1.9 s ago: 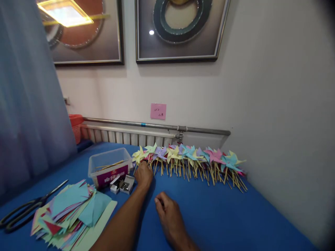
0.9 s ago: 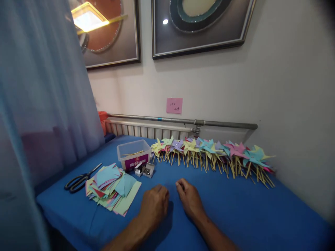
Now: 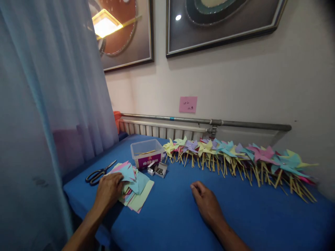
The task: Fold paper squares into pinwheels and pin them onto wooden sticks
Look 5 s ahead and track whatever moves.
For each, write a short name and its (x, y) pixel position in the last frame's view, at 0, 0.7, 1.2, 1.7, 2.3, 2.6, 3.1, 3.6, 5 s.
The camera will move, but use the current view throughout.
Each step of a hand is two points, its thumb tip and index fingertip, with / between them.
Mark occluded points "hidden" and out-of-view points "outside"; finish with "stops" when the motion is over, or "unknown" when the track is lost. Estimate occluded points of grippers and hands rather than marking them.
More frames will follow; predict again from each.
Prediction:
light blue paper square: (127, 173) (125, 169) (131, 180) (155, 170) (196, 183) (195, 184) (195, 183) (196, 183) (193, 186)
left hand: (122, 180)/(125, 178) (120, 174)/(122, 175) (128, 186)/(130, 188) (153, 165)/(153, 172) (193, 175)/(188, 180) (194, 176)/(186, 179) (192, 174)/(185, 178) (193, 173)/(187, 176) unknown
right hand: (191, 184)/(191, 191) (191, 184)/(191, 192) (191, 184)/(191, 191) (190, 183)/(190, 190) (199, 178)/(194, 177) (198, 179)/(195, 178) (200, 177)/(196, 176) (197, 180)/(195, 178) (194, 182)/(192, 181)

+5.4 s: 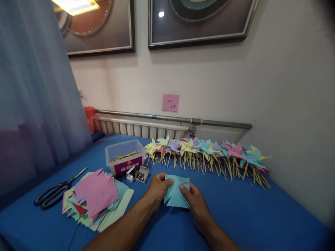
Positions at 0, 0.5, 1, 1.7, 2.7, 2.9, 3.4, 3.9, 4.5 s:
light blue paper square: (176, 191) (177, 192) (178, 193) (182, 188) stops
left hand: (177, 179)/(172, 180) (177, 179)/(170, 180) (180, 182)/(174, 183) (181, 182)/(173, 183) (177, 180)/(171, 181) (175, 178)/(171, 181) (177, 182)/(175, 181) (177, 187)/(180, 187) (179, 183)/(175, 186)
right hand: (180, 182)/(176, 182) (182, 181)/(178, 182) (179, 184)/(176, 182) (182, 183)/(182, 179) (182, 183)/(178, 182) (183, 182)/(180, 183) (183, 183)/(180, 182) (187, 180)/(182, 185) (182, 184)/(179, 183)

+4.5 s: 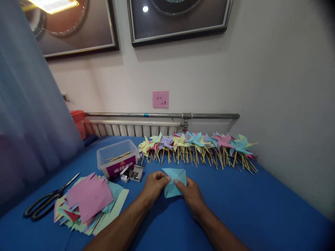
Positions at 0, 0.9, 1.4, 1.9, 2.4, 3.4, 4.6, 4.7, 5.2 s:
light blue paper square: (174, 182) (172, 182) (172, 182) (173, 186) (172, 189) (173, 187) (176, 185) stops
left hand: (171, 177)/(168, 181) (172, 178)/(166, 181) (173, 179)/(165, 182) (174, 182)/(165, 184) (173, 184)/(167, 186) (174, 179)/(167, 183) (169, 182)/(169, 180) (170, 184)/(171, 180) (168, 181)/(170, 180)
right hand: (174, 178)/(172, 177) (171, 179)/(170, 180) (170, 180)/(169, 180) (178, 173)/(178, 180) (173, 178)/(174, 181) (173, 178)/(174, 179) (175, 177)/(178, 178) stops

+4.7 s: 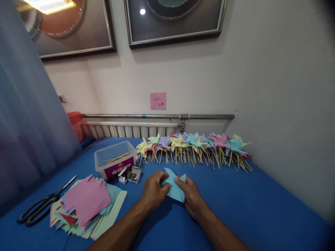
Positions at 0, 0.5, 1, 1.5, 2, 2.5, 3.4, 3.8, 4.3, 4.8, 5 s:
light blue paper square: (175, 185) (174, 185) (173, 185) (172, 185) (169, 187) (164, 182) (168, 185) stops
left hand: (168, 184)/(169, 180) (166, 182)/(168, 180) (166, 182)/(167, 182) (168, 179)/(165, 179) (170, 181)/(163, 182) (164, 178)/(158, 179) (169, 181)/(161, 181) (170, 181)/(161, 182) stops
right hand: (174, 177)/(176, 178) (173, 177)/(176, 179) (172, 178)/(176, 179) (171, 180)/(175, 178) (169, 180)/(172, 180) (169, 183)/(168, 177) (171, 180)/(174, 181) stops

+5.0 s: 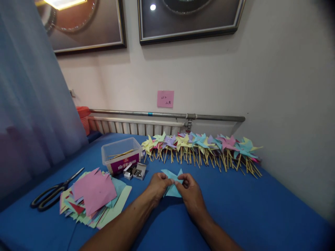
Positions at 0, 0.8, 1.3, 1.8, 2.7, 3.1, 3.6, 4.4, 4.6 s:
light blue paper square: (173, 183) (173, 183) (167, 176) (170, 176) (171, 178) (173, 182) stops
left hand: (176, 180)/(169, 182) (177, 180)/(170, 180) (168, 173)/(162, 173) (172, 176)/(169, 176) (172, 176)/(165, 177) (176, 181)/(169, 181) (175, 180)/(169, 181) (176, 181)/(170, 181) (173, 178)/(168, 180)
right hand: (176, 180)/(178, 179) (175, 179)/(177, 175) (172, 190)/(169, 175) (174, 179)/(174, 185) (175, 177)/(177, 176) (174, 178)/(175, 181) stops

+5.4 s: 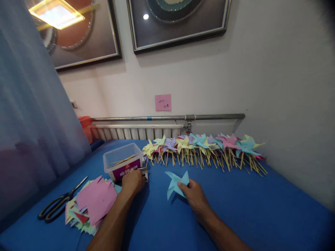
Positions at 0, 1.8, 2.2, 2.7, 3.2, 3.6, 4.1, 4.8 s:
light blue paper square: (177, 185) hidden (183, 181) (181, 181) (180, 184) stops
left hand: (143, 177)/(140, 178) (160, 187)/(164, 189) (162, 188)/(165, 190) (171, 181)/(171, 184) (174, 184)/(176, 188) stops

